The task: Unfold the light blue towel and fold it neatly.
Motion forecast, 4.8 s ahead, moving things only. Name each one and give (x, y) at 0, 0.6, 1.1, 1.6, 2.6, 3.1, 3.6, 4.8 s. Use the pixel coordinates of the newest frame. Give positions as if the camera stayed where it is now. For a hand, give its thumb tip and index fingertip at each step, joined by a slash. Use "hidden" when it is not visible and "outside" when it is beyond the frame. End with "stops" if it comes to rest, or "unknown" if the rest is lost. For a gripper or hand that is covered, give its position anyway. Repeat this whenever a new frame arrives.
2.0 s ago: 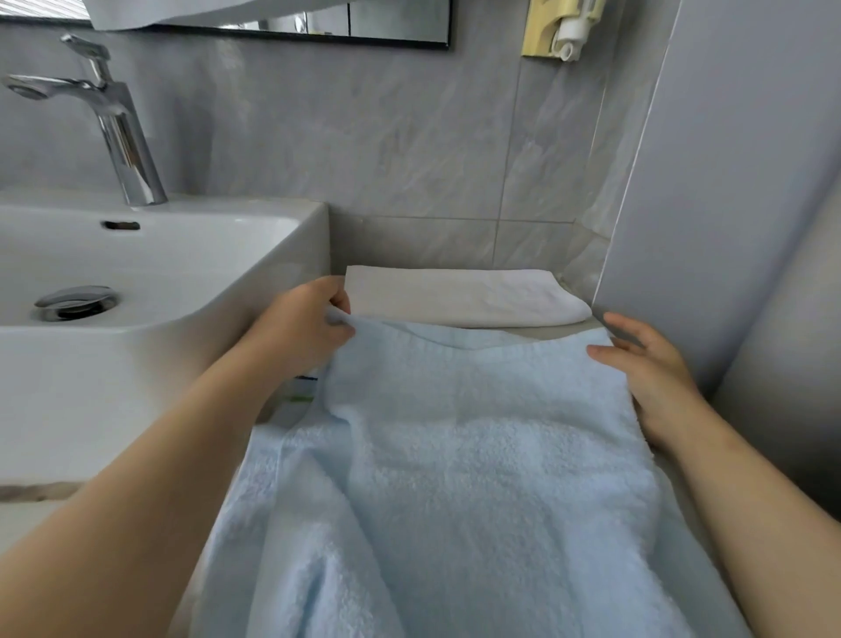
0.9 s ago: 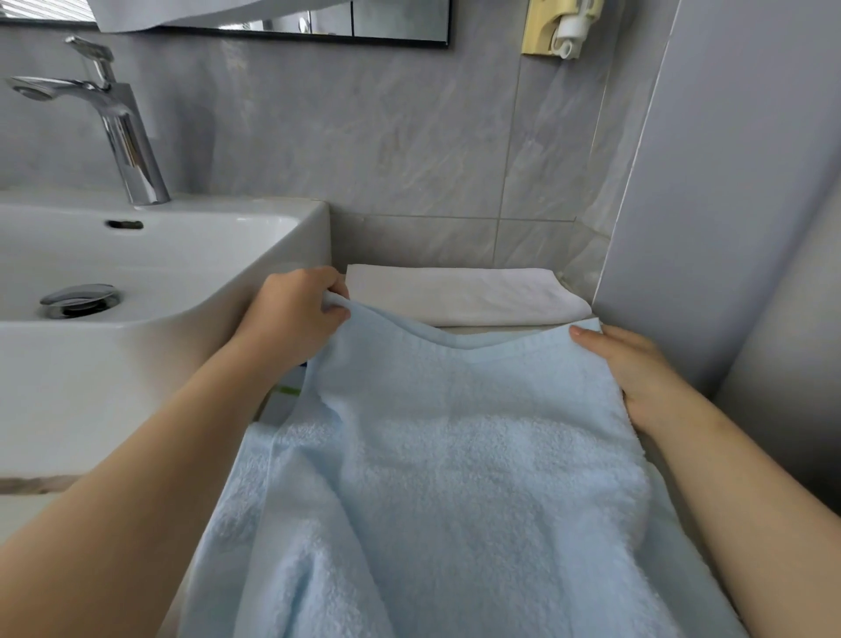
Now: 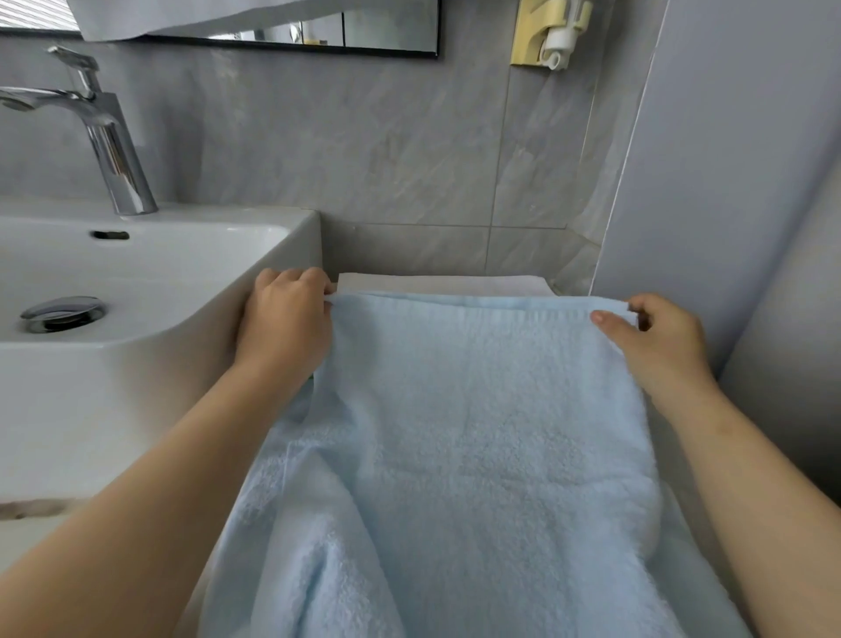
light blue towel: (470, 474) (478, 462) (482, 464) (485, 457) (482, 463) (481, 486) (482, 482) (479, 521)
left hand: (312, 288)/(320, 286) (312, 281)/(321, 279) (414, 355)/(353, 310) (385, 358)/(370, 297) (328, 489)/(324, 522) (314, 521)/(337, 535) (334, 502)/(326, 516) (208, 559)/(205, 541)
right hand: (596, 308)/(613, 321) (627, 283)/(621, 282) (532, 348)/(539, 306) (555, 354)/(565, 307) (661, 514)/(654, 529) (626, 565)/(647, 603) (693, 525)/(680, 544) (729, 574)/(721, 545)

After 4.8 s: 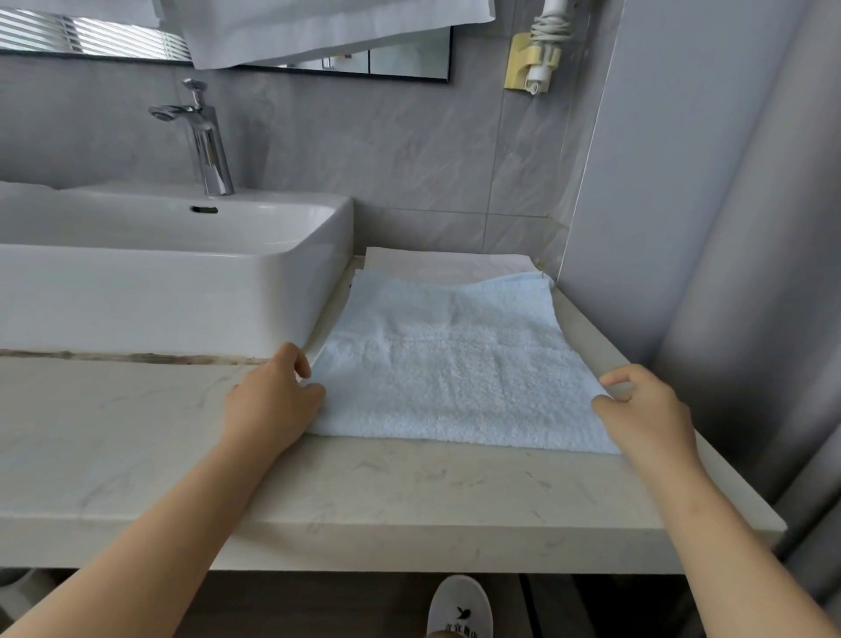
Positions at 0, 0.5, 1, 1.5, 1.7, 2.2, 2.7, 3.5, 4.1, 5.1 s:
light blue towel: (457, 366) (459, 396) (459, 414) (457, 426) (455, 417) (450, 415) (456, 442) (465, 463) (464, 458) (481, 465)
left hand: (304, 381)/(303, 372) (296, 399)/(306, 397) (351, 357)/(336, 344) (376, 299)/(344, 283) (376, 301)/(340, 290) (356, 312)/(364, 271) (344, 351)/(376, 322) (370, 325)/(375, 298) (367, 339)/(352, 315) (372, 348)/(359, 341)
right hand: (597, 397)/(595, 383) (606, 447)/(599, 437) (581, 377)/(582, 375) (543, 307)/(555, 291) (542, 303)/(544, 299) (546, 320)/(540, 314) (561, 341)/(555, 343) (561, 344)/(563, 349) (554, 344)/(559, 347) (567, 347)/(573, 354)

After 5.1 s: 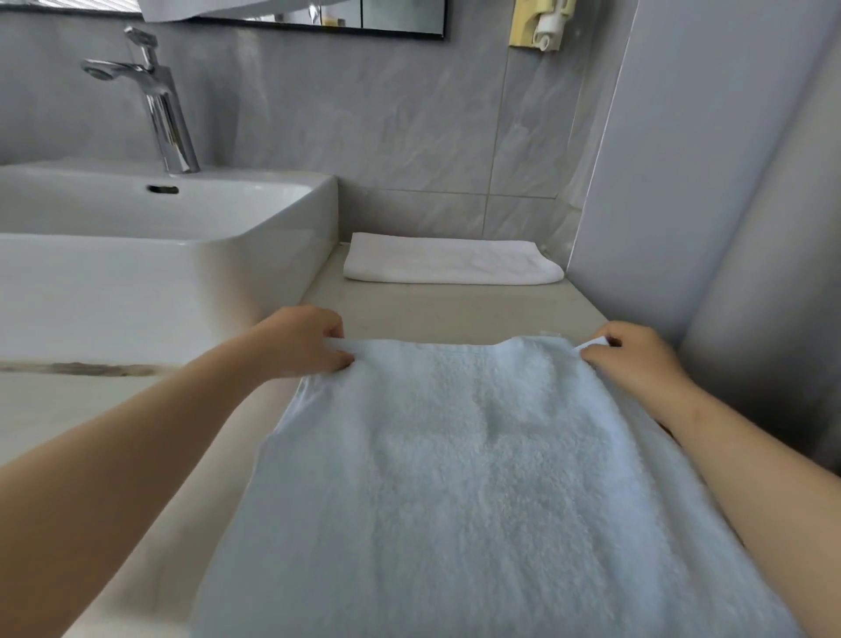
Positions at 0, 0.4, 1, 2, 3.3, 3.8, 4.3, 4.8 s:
light blue towel: (480, 493) (484, 501) (481, 518) (456, 609) (474, 471) (475, 382) (472, 356) (463, 380)
left hand: (350, 352)/(337, 344) (364, 370)/(353, 373) (345, 372)/(326, 362) (194, 346)/(117, 362) (274, 275)/(288, 260) (328, 266)/(334, 257) (324, 217)/(344, 243) (302, 357)/(289, 362)
right hand: (583, 351)/(590, 359) (577, 351)/(577, 359) (588, 357)/(595, 363) outside (642, 286)/(635, 279) (599, 278)/(595, 277) (633, 249)/(616, 277) (644, 391)/(639, 386)

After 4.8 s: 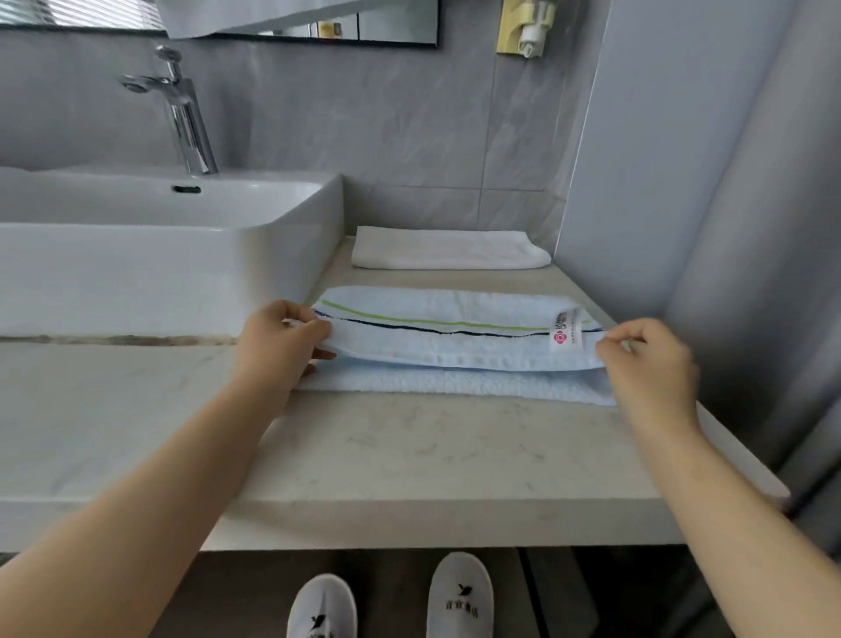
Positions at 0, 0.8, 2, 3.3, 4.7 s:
left hand: (324, 324)/(316, 326) (316, 349)/(313, 348) (428, 308)/(426, 273) (352, 305)/(343, 316) (357, 312)/(367, 282)
right hand: (609, 343)/(604, 338) (635, 354)/(617, 349) (455, 309)/(460, 281) (574, 324)/(594, 324) (568, 316)/(566, 285)

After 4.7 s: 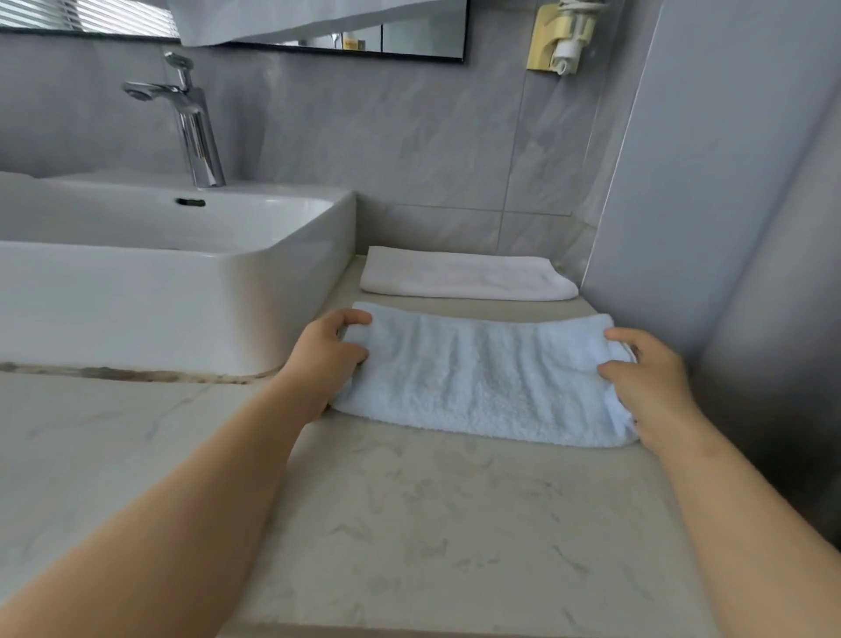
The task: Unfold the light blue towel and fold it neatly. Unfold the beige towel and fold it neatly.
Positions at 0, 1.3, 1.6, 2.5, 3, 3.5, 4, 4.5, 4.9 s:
light blue towel: (484, 376) (465, 269) stops
right hand: (603, 364)/(601, 328) (553, 264)/(542, 248) (568, 263)/(558, 261) (421, 373)/(421, 355) (206, 613)/(236, 536) outside outside outside outside

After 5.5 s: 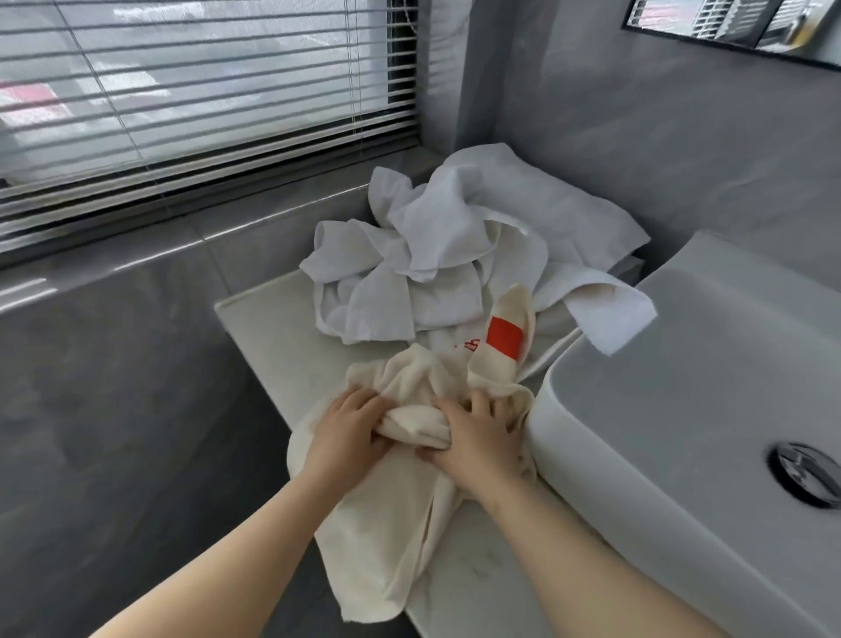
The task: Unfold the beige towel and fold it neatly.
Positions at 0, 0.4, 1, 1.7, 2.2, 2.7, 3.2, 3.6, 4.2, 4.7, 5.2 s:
beige towel with red print: (410, 441) (418, 463) (456, 547) outside outside outside outside outside outside outside outside
left hand: (392, 438)/(392, 415) (382, 465)/(387, 442) (437, 555)/(453, 545) outside outside outside outside outside outside outside outside
right hand: (415, 443)/(432, 403) (427, 465)/(444, 443) (479, 593)/(499, 574) outside outside outside outside outside outside outside outside

